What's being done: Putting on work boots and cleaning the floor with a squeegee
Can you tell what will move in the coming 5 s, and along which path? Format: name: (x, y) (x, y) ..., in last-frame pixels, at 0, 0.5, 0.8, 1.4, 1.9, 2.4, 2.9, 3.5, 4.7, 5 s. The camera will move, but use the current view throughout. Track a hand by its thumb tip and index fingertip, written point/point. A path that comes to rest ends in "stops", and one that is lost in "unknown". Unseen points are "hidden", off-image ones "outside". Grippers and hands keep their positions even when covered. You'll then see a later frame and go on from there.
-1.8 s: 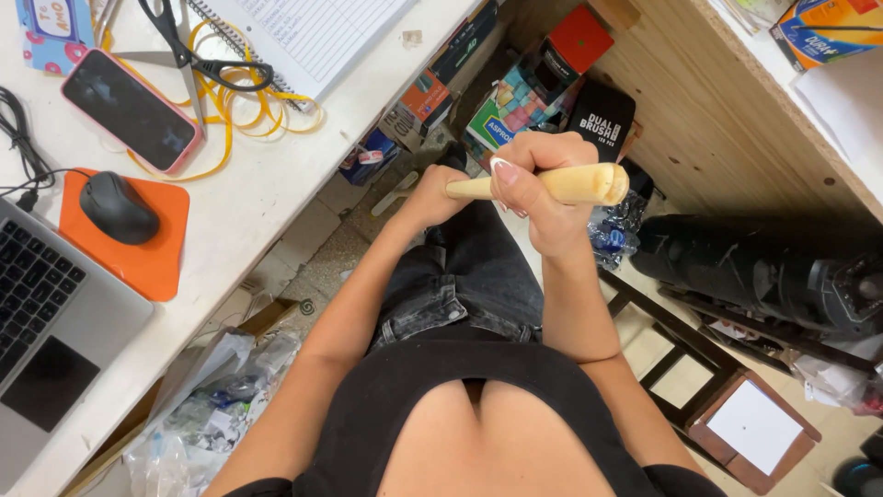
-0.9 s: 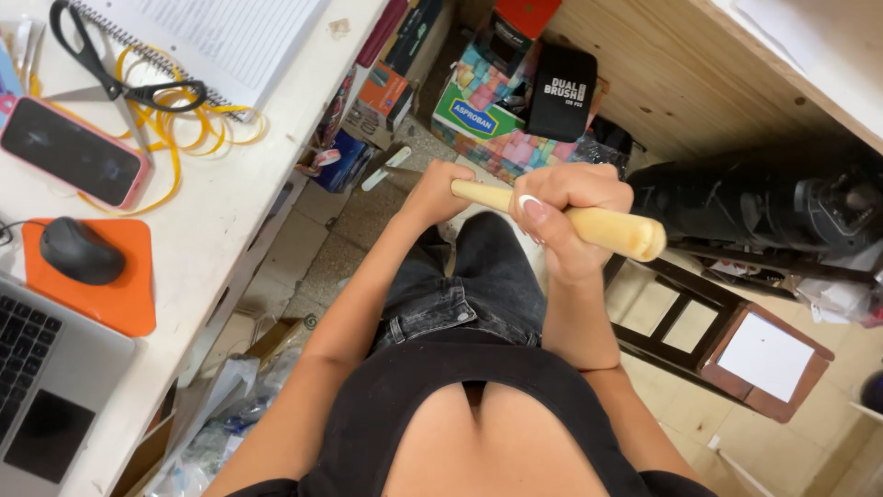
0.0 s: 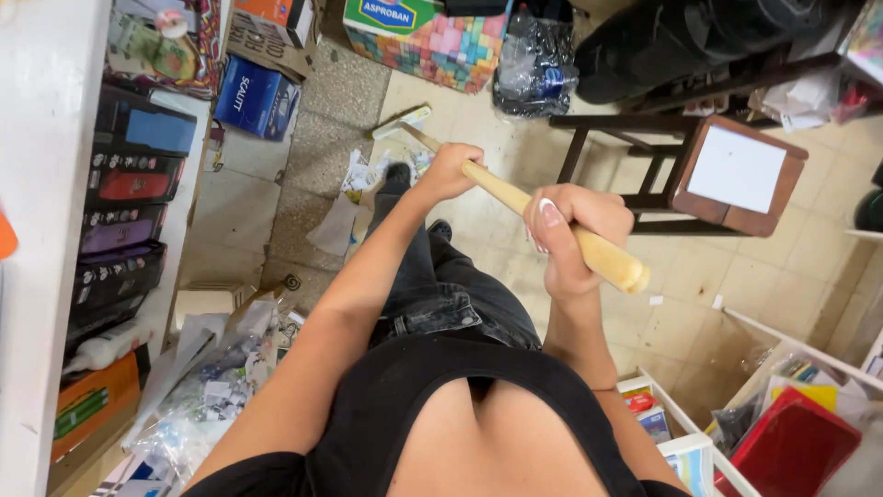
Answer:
floor squeegee with long wooden handle: (490, 182) (528, 221) (534, 203) (528, 274) (557, 260) (530, 280) (512, 254) (482, 228) (445, 251) (340, 274)
left hand: (488, 176)/(474, 175) (524, 215)/(511, 209) (546, 203)/(533, 200) (510, 268)/(505, 263) (566, 262)/(555, 254) (526, 267)/(513, 259) (499, 231)/(485, 232) (479, 204)/(460, 212) (441, 218)/(435, 234) (347, 235)/(346, 243)
right hand: (537, 199)/(549, 253) (620, 274)/(609, 322) (577, 226)/(554, 268) (620, 329)/(586, 375) (579, 299)/(545, 329) (590, 331)/(548, 364) (593, 333)/(573, 373) (515, 280)/(551, 322) (511, 321)/(553, 327) (358, 331)/(408, 333)

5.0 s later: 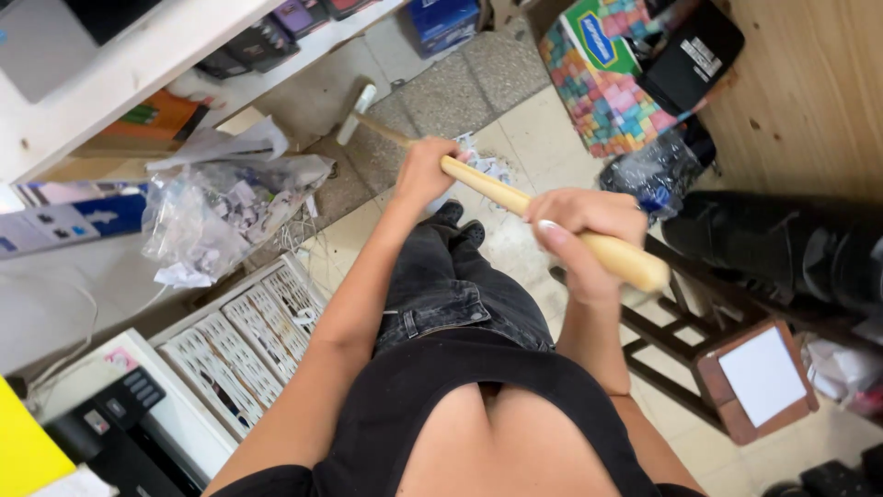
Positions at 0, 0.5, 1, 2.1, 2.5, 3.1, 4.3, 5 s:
floor squeegee with long wooden handle: (472, 177) (412, 166) (465, 219) (380, 292) (323, 312) (357, 321) (301, 360) (354, 333)
left hand: (467, 158)/(459, 164) (422, 140)/(416, 148) (463, 184)/(458, 193) (402, 244)/(399, 262) (339, 264)/(343, 280) (395, 277)/(397, 280) (331, 289)/(335, 310) (383, 267)/(385, 279)
right hand: (532, 220)/(554, 257) (427, 187)/(457, 219) (512, 263)/(549, 292) (376, 372)/(421, 377) (308, 384)/(351, 377) (335, 421)/(368, 429) outside/(300, 477) (333, 465)/(384, 465)

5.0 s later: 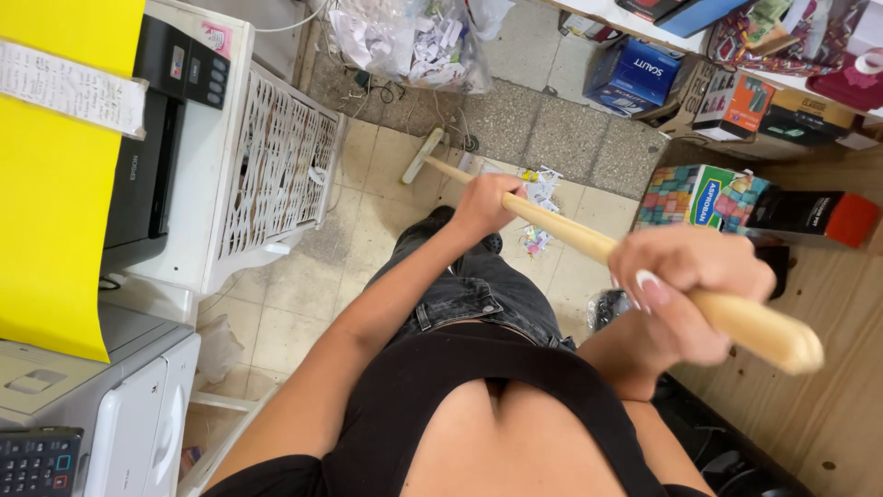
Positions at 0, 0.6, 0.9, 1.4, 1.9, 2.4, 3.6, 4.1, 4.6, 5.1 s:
floor squeegee with long wooden handle: (528, 211) (508, 199) (532, 205) (577, 232) (613, 258) (597, 234) (694, 311) (702, 364) (769, 397) (733, 418)
left hand: (523, 193)/(510, 203) (487, 186)/(480, 196) (519, 184)/(506, 198) (565, 215)/(545, 223) (600, 252)/(592, 249) (593, 224)/(589, 220) (677, 300)/(667, 295) (653, 335)/(647, 333) (728, 377)/(712, 371) (692, 410)/(687, 399)
right hand: (634, 276)/(659, 314) (651, 221)/(667, 242) (667, 283)/(691, 299) (678, 302)/(683, 324) (673, 253)/(655, 302) (670, 277)/(632, 312) (756, 362)/(722, 384) (846, 450)/(804, 488) outside (823, 473)/(772, 476)

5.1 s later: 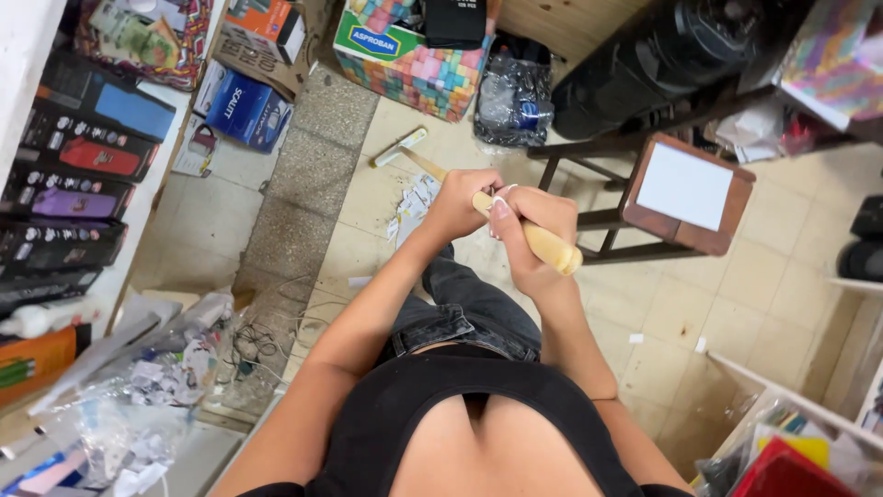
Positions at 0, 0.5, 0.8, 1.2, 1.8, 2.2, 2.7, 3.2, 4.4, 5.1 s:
floor squeegee with long wooden handle: (484, 203) (494, 305) (493, 360) (482, 359) (487, 400) (471, 366) (464, 329) (550, 370) (482, 409) (523, 449)
left hand: (508, 196)/(496, 200) (509, 282)/(498, 287) (509, 328)/(496, 333) (506, 333)/(497, 335) (501, 361)/(491, 361) (481, 322)/(472, 324) (462, 285)/(455, 291) (531, 319)/(524, 325) (466, 344)/(460, 351) (516, 382)/(504, 387)
right hand: (494, 196)/(502, 241) (523, 339)/(518, 389) (517, 413)/(509, 460) (491, 415)/(478, 449) (512, 491)/outside (497, 455)/(484, 493) (502, 388)/(512, 426) (619, 449)/(628, 489) outside outside

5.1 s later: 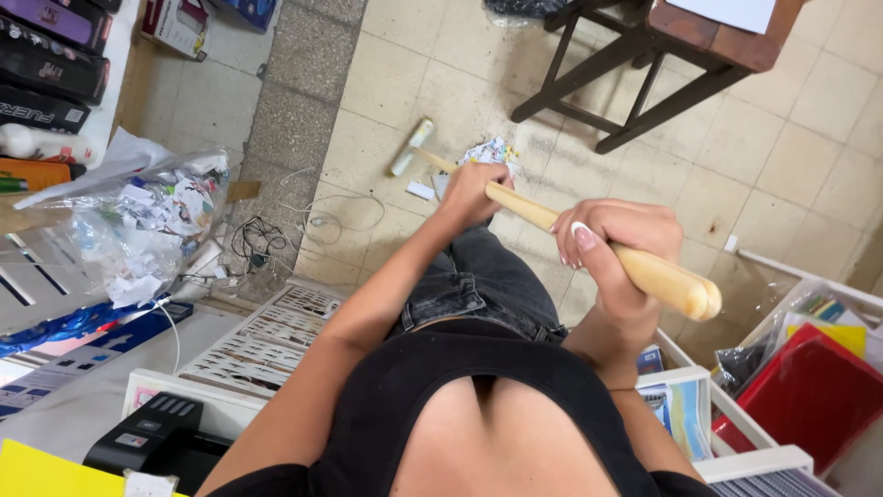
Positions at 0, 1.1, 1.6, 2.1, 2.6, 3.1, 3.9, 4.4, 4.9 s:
floor squeegee with long wooden handle: (510, 200) (547, 209) (537, 232) (568, 206) (641, 226) (689, 255) (670, 259) (621, 253) (681, 273)
left hand: (512, 184)/(500, 192) (541, 189)/(531, 194) (536, 212)/(528, 215) (580, 181)/(578, 188) (625, 199)/(619, 207) (652, 214)/(642, 226) (618, 209)/(611, 224) (582, 216)/(580, 227) (635, 233)/(626, 244)
right hand: (569, 222)/(590, 277) (603, 235)/(597, 289) (587, 260)/(578, 316) (603, 229)/(597, 265) (715, 258)/(705, 294) (798, 294)/(789, 334) (813, 313)/(801, 346) (748, 294)/(763, 326) (858, 339)/(863, 367)

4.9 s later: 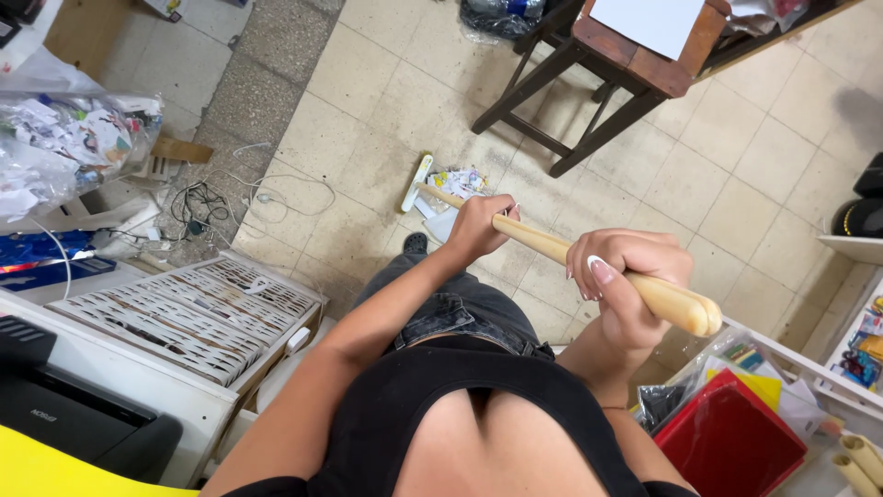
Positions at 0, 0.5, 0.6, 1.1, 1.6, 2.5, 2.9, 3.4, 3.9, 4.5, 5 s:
floor squeegee with long wooden handle: (517, 231) (486, 215) (505, 219) (576, 232) (580, 232) (590, 224) (599, 230) (721, 269) (716, 266) (742, 283) (686, 261)
left hand: (513, 210)/(504, 221) (480, 196)/(474, 207) (497, 201)/(491, 211) (555, 211)/(547, 222) (557, 222)/(550, 224) (552, 209)/(546, 216) (554, 206)/(551, 213) (661, 244)/(658, 248) (653, 241)/(649, 250) (675, 258)/(672, 270) (623, 238)/(630, 238)
right hand: (589, 255)/(610, 300) (536, 230)/(565, 269) (567, 232)/(591, 274) (683, 265)/(684, 309) (691, 261)/(676, 301) (725, 272)/(719, 300) (728, 261)/(741, 292) outside outside outside (850, 306)/(863, 336)

